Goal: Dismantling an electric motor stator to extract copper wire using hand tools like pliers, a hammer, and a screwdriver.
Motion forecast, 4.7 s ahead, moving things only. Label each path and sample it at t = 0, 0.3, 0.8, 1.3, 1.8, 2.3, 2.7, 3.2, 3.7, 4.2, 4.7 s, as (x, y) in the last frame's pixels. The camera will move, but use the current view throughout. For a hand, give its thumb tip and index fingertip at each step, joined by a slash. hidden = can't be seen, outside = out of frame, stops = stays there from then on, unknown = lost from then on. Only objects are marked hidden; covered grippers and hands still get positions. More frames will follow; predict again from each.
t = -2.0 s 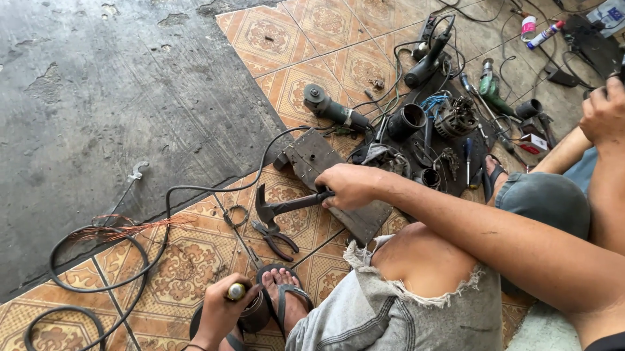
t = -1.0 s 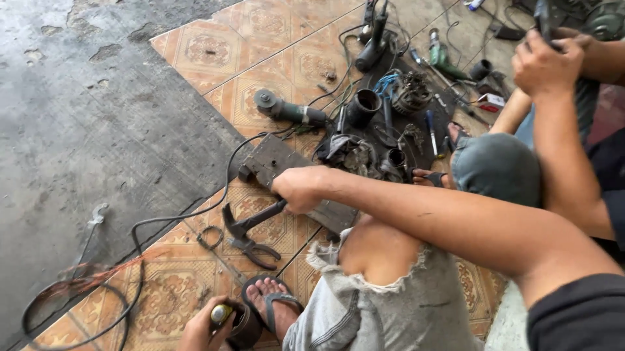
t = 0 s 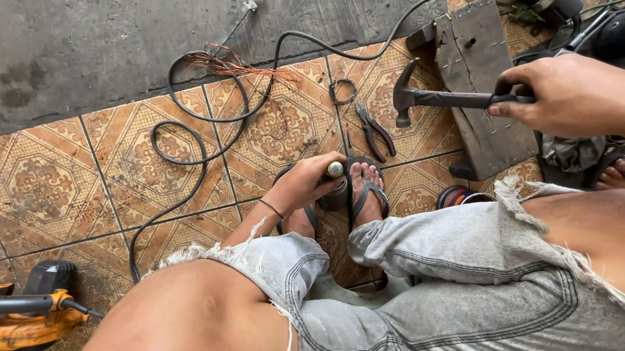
claw hammer: (444, 98) (434, 123) (387, 181) (391, 176) (383, 175) (381, 167) (380, 170) (374, 179) (375, 180) (381, 169) (371, 186)
yellow-handled screwdriver: (335, 172) (321, 177) (322, 186) (319, 183) (316, 178) (312, 176) (313, 178) (312, 179) (299, 179) (293, 175) (292, 175)
right hand: (497, 112)/(510, 103) (500, 153)/(495, 136) (436, 212)/(431, 187) (434, 207)/(429, 188) (430, 210)/(426, 187) (426, 207)/(426, 185) (425, 208)/(424, 187) (424, 214)/(423, 201) (428, 214)/(426, 195) (431, 209)/(431, 184) (422, 217)/(416, 189)

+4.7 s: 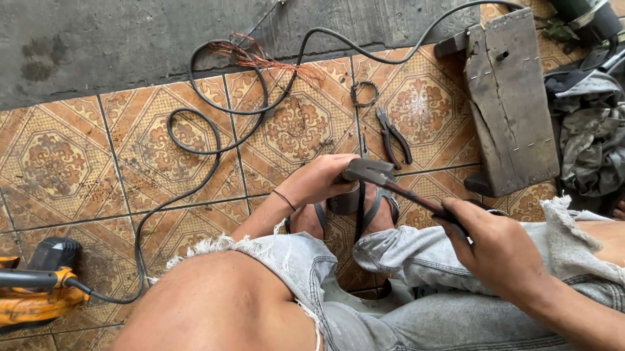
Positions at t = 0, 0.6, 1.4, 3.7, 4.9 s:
claw hammer: (402, 192) (403, 187) (396, 186) (384, 61) (384, 61)
yellow-handled screwdriver: (347, 176) (347, 173) (346, 172) (293, 82) (293, 82)
cylindrical metal motor stator: (343, 200) (343, 200) (343, 200) hidden outside
black-handled pliers: (393, 137) (393, 137) (393, 137) (500, 32) outside
right hand: (447, 228)/(445, 199) (448, 225)/(450, 198) (440, 224)/(441, 213) outside (360, 303)/(352, 284)

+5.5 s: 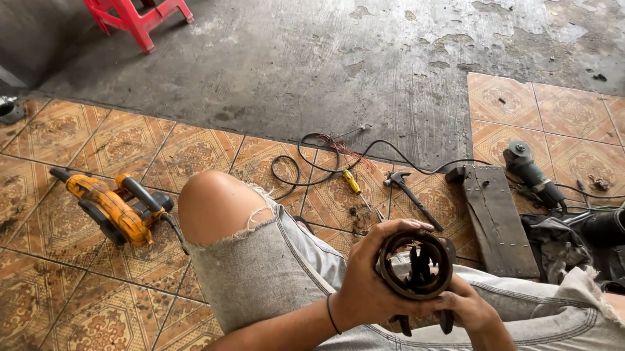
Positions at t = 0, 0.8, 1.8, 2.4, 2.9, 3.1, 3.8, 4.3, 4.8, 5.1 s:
cylindrical metal motor stator: (415, 263) (327, 183) (366, 231) (380, 254) (383, 257) (383, 255) (372, 251) (380, 257) stops
black-handled pliers: (422, 288) (361, 267) stops
orange-handled needle-nose pliers: hidden (386, 225) (398, 298) (406, 270) (409, 274) (408, 273) (408, 278) (410, 276) (409, 277) (403, 275)
left hand: (436, 307)/(412, 226) (349, 199)/(309, 154) (400, 262)/(356, 199) (406, 294)/(373, 221) (408, 297)/(375, 223) (409, 293)/(376, 223) (402, 286)/(363, 218) (406, 296)/(372, 224) (409, 290)/(373, 221) (409, 291)/(374, 223)
right hand: (442, 295)/(423, 282) (381, 233)/(387, 234) (426, 309)/(404, 288) (430, 301)/(413, 288) (436, 304)/(416, 291) (437, 299)/(417, 297) (436, 313)/(423, 298) (437, 306)/(418, 294) (437, 302)/(414, 298) (427, 298)/(398, 292)

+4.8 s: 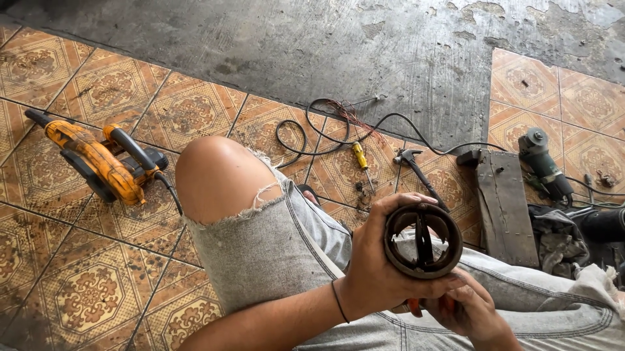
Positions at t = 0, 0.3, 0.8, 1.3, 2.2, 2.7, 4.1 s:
cylindrical metal motor stator: (423, 240) (422, 241) (418, 236) (407, 235) (427, 244) (416, 244) (414, 248)
orange-handled needle-nose pliers: (426, 257) (425, 257) (424, 250) (480, 268) (432, 283) (444, 278) (422, 290)
left hand: (454, 284)/(416, 202) (454, 284)/(416, 205) (450, 279)/(413, 198) (442, 276)/(402, 193) (455, 262)/(428, 221) (437, 271)/(414, 226) (427, 263)/(412, 238)
right hand: (454, 285)/(429, 279) (450, 283)/(417, 273) (451, 287)/(437, 260) (497, 286)/(470, 268) (449, 300)/(425, 310) (449, 296)/(445, 317) (423, 314)/(413, 315)

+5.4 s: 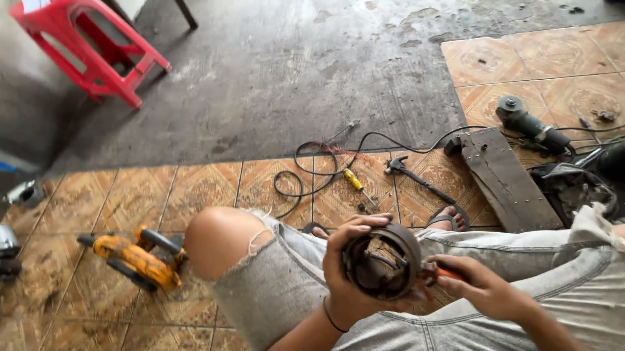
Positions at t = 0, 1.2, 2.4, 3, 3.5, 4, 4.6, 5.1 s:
cylindrical metal motor stator: (383, 261) (382, 276) (381, 263) (355, 221) (340, 214) (349, 217) stops
orange-handled needle-nose pliers: (432, 273) (442, 285) hidden (418, 283) (466, 290) (430, 256) (429, 260) (426, 282)
left hand: (417, 301)/(366, 231) (404, 312)/(371, 237) (385, 290)/(377, 225) (330, 206)/(351, 209) (313, 202)/(337, 194) (324, 201)/(345, 202) (323, 204)/(343, 203) (316, 198)/(338, 196)
right hand: (443, 282)/(426, 273) (473, 302)/(441, 272) unknown

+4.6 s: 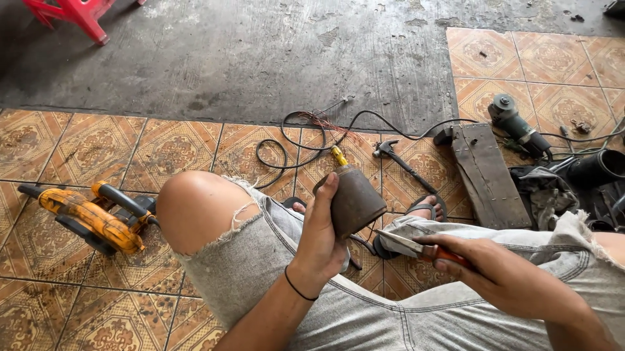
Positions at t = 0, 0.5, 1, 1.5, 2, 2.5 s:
cylindrical metal motor stator: (352, 200) (349, 196) (349, 201) (354, 205) (358, 202) (368, 211)
orange-handled needle-nose pliers: (430, 252) (423, 273) (448, 263) (424, 264) (431, 287) (418, 267)
left hand: (329, 182)/(347, 183) (321, 174)/(341, 174) (325, 178)/(343, 177) (331, 179)/(349, 179) (334, 180)/(355, 180) (347, 187)/(369, 188)
right hand: (441, 266)/(422, 253) (429, 296)/(410, 259) (456, 279)/(433, 253) (431, 279)/(411, 264) (443, 298)/(417, 273) (428, 280)/(406, 269)

